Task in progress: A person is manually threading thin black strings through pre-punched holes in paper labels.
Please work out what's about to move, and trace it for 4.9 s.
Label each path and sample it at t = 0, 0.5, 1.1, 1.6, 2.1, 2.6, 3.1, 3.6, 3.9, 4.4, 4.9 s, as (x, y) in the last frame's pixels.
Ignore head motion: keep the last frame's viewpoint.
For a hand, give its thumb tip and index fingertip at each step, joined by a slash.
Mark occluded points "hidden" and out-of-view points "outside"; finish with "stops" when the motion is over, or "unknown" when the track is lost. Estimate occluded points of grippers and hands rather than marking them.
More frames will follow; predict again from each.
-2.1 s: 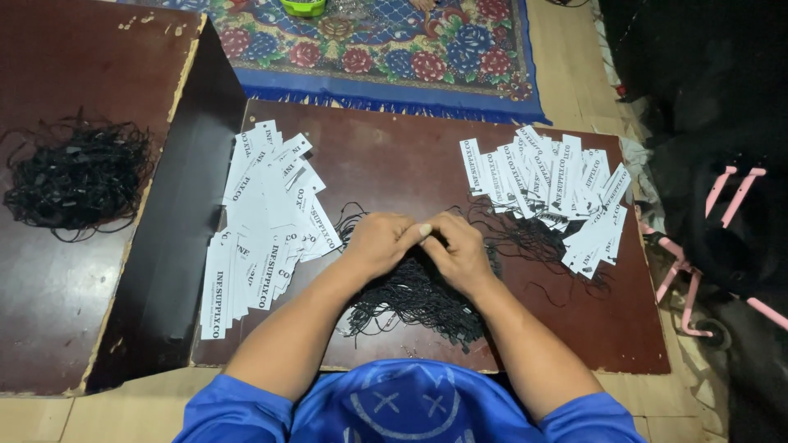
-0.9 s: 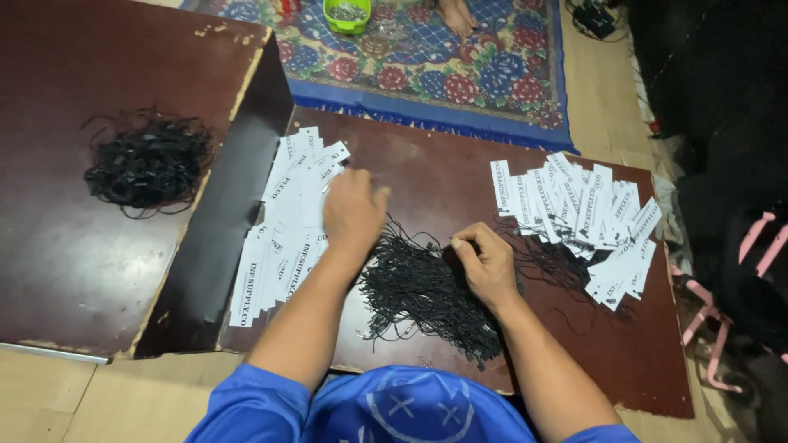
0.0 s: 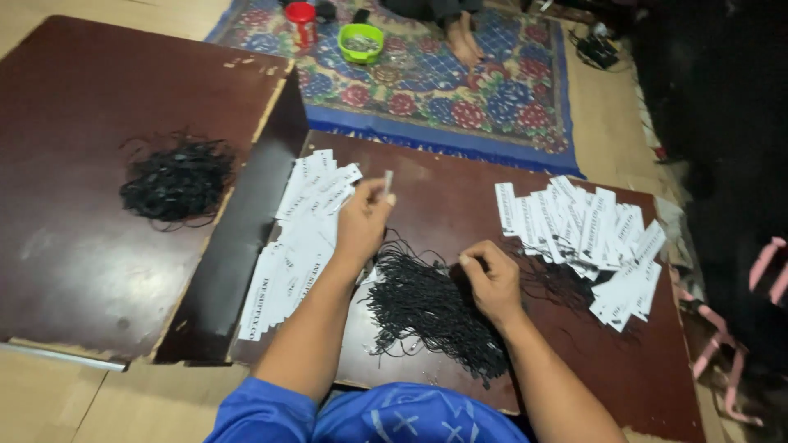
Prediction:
white printed paper label: (387, 188) (439, 258) (449, 273) (447, 287) (444, 283) (448, 281) (444, 282) (459, 240) (469, 232) (475, 227) (479, 223)
thin black string: (458, 262) (466, 255) (467, 257) (460, 257) (457, 256) (454, 255) (455, 258) (447, 252) (444, 243) (454, 248) (452, 242)
left hand: (392, 200)/(386, 186) (448, 244)/(458, 230) (457, 255)/(467, 244) (453, 254)/(455, 257) (453, 251)/(455, 257) (450, 246)/(452, 253) (455, 250)/(454, 257) (437, 232)/(443, 236) (420, 219)/(417, 220) (442, 251)/(439, 248) (432, 230)/(427, 237)
right hand: (464, 255)/(464, 260) (474, 247)/(472, 252) (472, 249)/(469, 254) (461, 261)/(463, 262) (460, 259)/(461, 262) (459, 258)/(456, 256) (463, 258)/(461, 245) (470, 253)/(468, 256) (476, 249)/(473, 252) (477, 247)/(475, 249) (482, 247)/(478, 248)

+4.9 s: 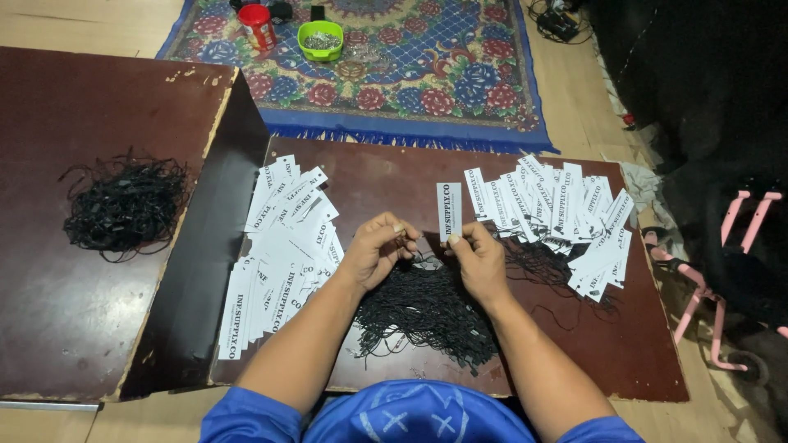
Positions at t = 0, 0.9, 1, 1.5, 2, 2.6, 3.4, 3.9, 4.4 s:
white printed paper label: (449, 213) (442, 218) (441, 219) (456, 208) (481, 194) (562, 182) (568, 200) stops
thin black string: (425, 235) (436, 255) (436, 256) (438, 249) (450, 242) (556, 240) hidden hidden hidden
left hand: (403, 226)/(399, 233) (434, 254)/(434, 230) (434, 257)/(436, 245) (424, 249)/(424, 252) (428, 260)/(429, 263) (401, 227)/(407, 224) (407, 232)/(409, 228) (449, 290)/(451, 252) (432, 257)/(433, 236)
right hand: (455, 237)/(452, 238) (446, 242)/(441, 241) (445, 242)/(440, 242) (459, 234)/(454, 234) (485, 224)/(480, 224) (564, 211)/(572, 199) (540, 215)/(529, 212) (484, 257)/(483, 261) (480, 262)/(482, 260)

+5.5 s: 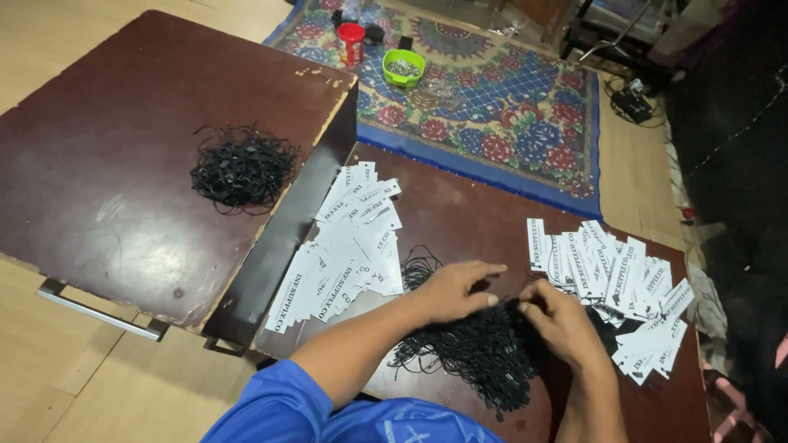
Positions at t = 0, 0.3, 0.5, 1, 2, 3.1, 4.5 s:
thin black string: (513, 303) (500, 297) (504, 290) (502, 273) (490, 286) (482, 290) (485, 292)
left hand: (494, 299)/(506, 268) (493, 305)/(495, 295) (493, 287)/(488, 289) (480, 268)/(480, 271) (482, 278)/(475, 281) (480, 284)/(491, 272) (483, 286)/(477, 290)
right hand: (523, 306)/(523, 307) (506, 294)/(505, 292) (517, 287)/(517, 281) (527, 284)/(524, 278) (499, 289)/(491, 292) (484, 296)/(482, 283) (485, 294)/(484, 294)

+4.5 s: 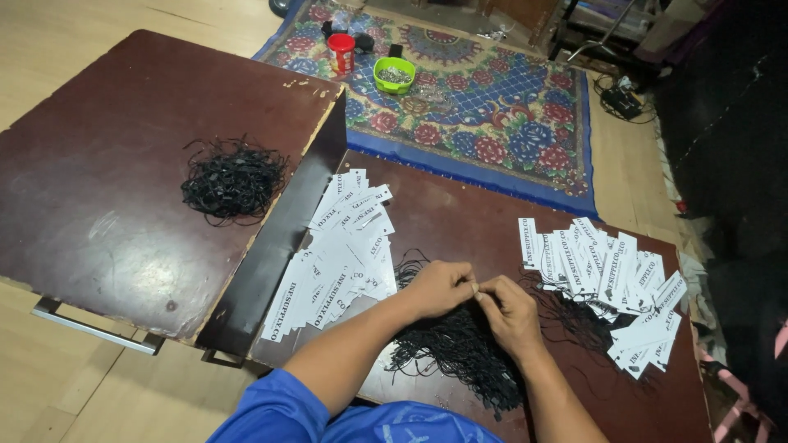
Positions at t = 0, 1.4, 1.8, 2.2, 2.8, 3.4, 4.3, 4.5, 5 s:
white printed paper label: hidden hidden hidden hidden hidden (388, 205) (426, 241) (430, 247) (432, 250)
left hand: (475, 285)/(469, 289) (369, 221)/(358, 213) (375, 214)/(363, 207) (368, 204)/(356, 190) (376, 210)/(358, 195) (399, 202)/(383, 181) (447, 241)/(430, 211) (438, 238)/(439, 216) (433, 229)/(449, 222)

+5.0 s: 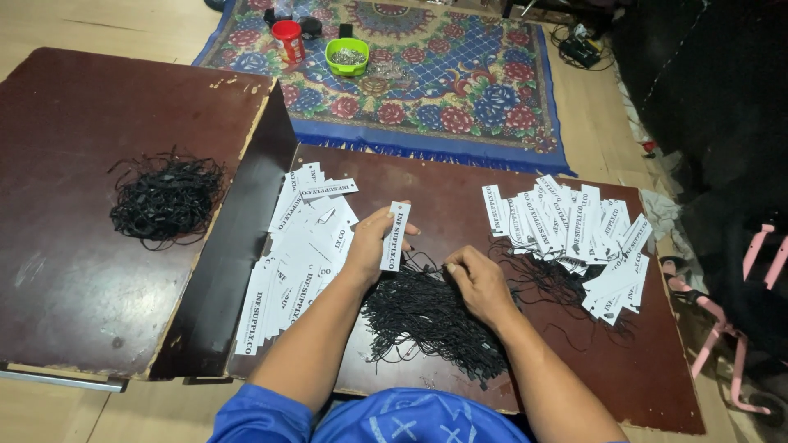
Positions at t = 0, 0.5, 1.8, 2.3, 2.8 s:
white printed paper label: (395, 236) (400, 236) (439, 277) stops
thin black string: (445, 267) (444, 268) (458, 256) stops
left hand: (392, 214)/(408, 204) (401, 219)/(412, 207) (450, 264)/(457, 247) stops
right hand: (451, 265)/(450, 267) (451, 265)/(450, 267) (464, 252)/(462, 256) (462, 256)/(461, 259) (458, 258)/(459, 260)

